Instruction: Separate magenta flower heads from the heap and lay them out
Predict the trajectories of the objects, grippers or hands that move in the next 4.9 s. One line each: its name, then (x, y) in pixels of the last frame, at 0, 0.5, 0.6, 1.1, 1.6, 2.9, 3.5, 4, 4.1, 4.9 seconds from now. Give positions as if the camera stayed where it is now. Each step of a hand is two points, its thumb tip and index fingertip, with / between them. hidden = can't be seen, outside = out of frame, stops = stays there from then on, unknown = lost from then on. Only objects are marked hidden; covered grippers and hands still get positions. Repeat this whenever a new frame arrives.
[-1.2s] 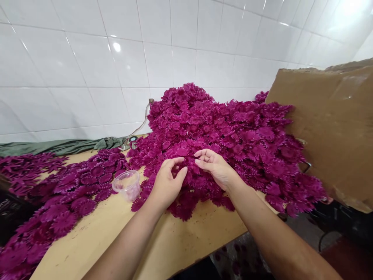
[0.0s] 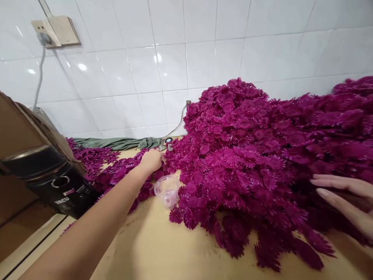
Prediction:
magenta flower head: (161, 159) (153, 156) (150, 154) hidden hidden hidden hidden hidden hidden hidden
small stack of magenta flower heads: hidden hidden hidden hidden hidden (240, 191) (248, 187) (246, 192) (249, 191) (254, 192)
left hand: (159, 160)/(165, 158) (147, 152)/(149, 153) (145, 148)/(145, 149) (164, 181)/(163, 186) (167, 202)/(171, 203) (236, 180)/(234, 176) (257, 188)/(249, 182) (246, 194)/(249, 180) (242, 187)/(247, 183) (235, 175)/(237, 183)

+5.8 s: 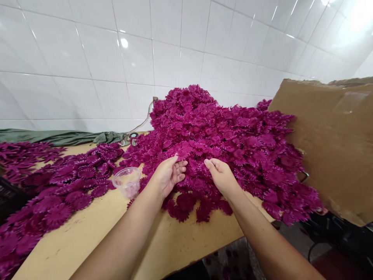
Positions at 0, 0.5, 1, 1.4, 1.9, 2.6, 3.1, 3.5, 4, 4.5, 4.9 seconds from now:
small stack of magenta flower heads: (205, 164) (191, 167) (207, 164) (200, 165) (200, 166) (211, 170) (208, 168) (221, 173) (207, 170) (207, 178) (207, 171)
left hand: (178, 157)/(184, 159) (193, 158)/(188, 164) (184, 158)/(181, 161) (188, 159)/(189, 154) (198, 161)/(201, 163) (215, 177)/(213, 170) (202, 165)/(203, 173) (177, 155)/(183, 145) (209, 172)/(209, 167) (178, 145)/(183, 149) (194, 163)/(194, 162)
right hand: (203, 160)/(211, 171) (196, 171)/(192, 168) (204, 162)/(216, 174) (201, 161)/(201, 166) (199, 167)/(203, 164) (213, 163)/(216, 176) (208, 173)/(206, 170) (216, 170)/(218, 178) (211, 166)/(212, 176) (208, 175)/(209, 183) (209, 166)/(217, 180)

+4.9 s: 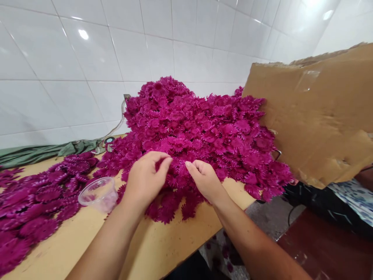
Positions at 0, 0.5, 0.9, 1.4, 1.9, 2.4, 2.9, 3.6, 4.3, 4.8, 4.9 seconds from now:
small stack of magenta flower heads: (186, 167) (176, 168) (196, 168) (195, 167) (171, 166) (183, 166) (184, 166) (176, 172) (183, 177) (194, 175) (191, 172)
magenta flower head: hidden (170, 161) (156, 155) (163, 162) hidden hidden hidden hidden hidden hidden hidden
left hand: (171, 161)/(172, 160) (170, 157)/(171, 163) (163, 155)/(155, 150) (175, 166)/(171, 161) (177, 176)/(171, 172) (176, 165)/(168, 173) (167, 157)/(161, 168) (172, 165)/(174, 168) (188, 180)/(190, 176) (158, 165)/(160, 155) (170, 168)/(171, 160)
right hand: (187, 162)/(197, 174) (179, 173)/(181, 174) (194, 169)/(196, 166) (192, 162)/(196, 173) (174, 171)/(177, 173) (181, 164)/(184, 168) (180, 163)/(183, 166) (176, 170)/(179, 174) (185, 167)/(190, 180) (188, 177)/(189, 172) (188, 174)/(187, 171)

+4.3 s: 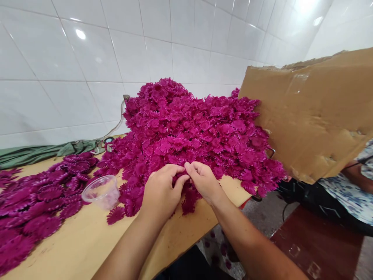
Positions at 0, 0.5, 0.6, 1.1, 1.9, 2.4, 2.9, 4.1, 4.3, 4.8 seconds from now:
small stack of magenta flower heads: (182, 173) (192, 172) (190, 170) (180, 170) (186, 172) (193, 178) (187, 175) (187, 177) (197, 173) (183, 170)
magenta flower head: hidden hidden hidden hidden hidden hidden hidden (168, 160) (146, 153) hidden
left hand: (187, 176)/(188, 173) (158, 163)/(159, 153) (170, 166)/(171, 158) (184, 174)/(187, 165) (192, 176)/(194, 172) (155, 155)/(154, 149) (187, 174)/(188, 177) (170, 158)/(165, 160) (151, 154)/(146, 150) (183, 173)/(184, 173)
right hand: (184, 164)/(189, 177) (187, 174)/(188, 170) (187, 171)/(186, 168) (180, 165)/(183, 174) (189, 164)/(192, 179) (189, 177)/(193, 183) (188, 171)/(193, 181) (186, 177)/(190, 180) (193, 172)/(196, 172) (183, 165)/(187, 171)

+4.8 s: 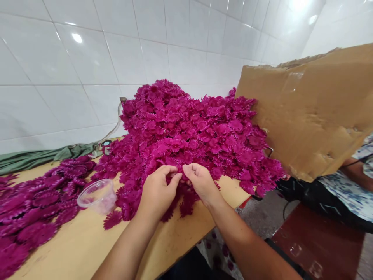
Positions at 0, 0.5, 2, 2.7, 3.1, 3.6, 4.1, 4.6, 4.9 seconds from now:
small stack of magenta flower heads: (180, 172) (188, 172) (180, 172) (167, 162) (166, 160) (160, 163) (156, 169) (171, 166) (173, 163)
magenta flower head: hidden hidden hidden hidden hidden hidden (152, 168) (120, 149) hidden
left hand: (180, 174)/(182, 174) (143, 161)/(142, 148) (185, 176)/(184, 171) (173, 164)/(168, 165) (163, 162)/(165, 163) (158, 165)/(156, 167) (161, 167)/(157, 171) (133, 147)/(127, 151) (153, 154)/(156, 151)
right hand: (180, 166)/(184, 173) (182, 174)/(185, 171) (180, 168)/(188, 177) (167, 159)/(169, 170) (167, 160)/(169, 158) (157, 167)/(160, 160) (155, 165)/(163, 172) (167, 161)/(173, 171) (172, 157)/(186, 171)

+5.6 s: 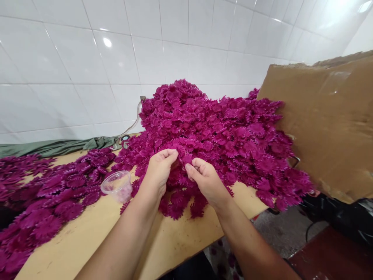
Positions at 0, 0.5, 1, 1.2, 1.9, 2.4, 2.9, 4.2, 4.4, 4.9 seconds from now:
small stack of magenta flower heads: (185, 159) (197, 164) (192, 165) (190, 165) (193, 160) (196, 161) (188, 165) (183, 152) (187, 148) (179, 145)
magenta flower head: hidden hidden hidden hidden hidden hidden (183, 162) (160, 138) hidden hidden
left hand: (178, 150)/(176, 154) (180, 164)/(176, 152) (187, 169)/(180, 152) (190, 171)/(183, 154) (200, 168)/(194, 176) (194, 165)/(189, 171) (193, 162)/(181, 171) (160, 135)/(159, 137) (164, 143)/(164, 135) (178, 144)/(176, 148)
right hand: (184, 166)/(191, 176) (194, 164)/(197, 163) (194, 161)/(196, 173) (194, 166)/(192, 171) (193, 158)/(196, 164) (197, 156)/(197, 159) (188, 165)/(188, 164) (179, 150)/(185, 155) (184, 144)/(192, 155) (180, 145)/(185, 156)

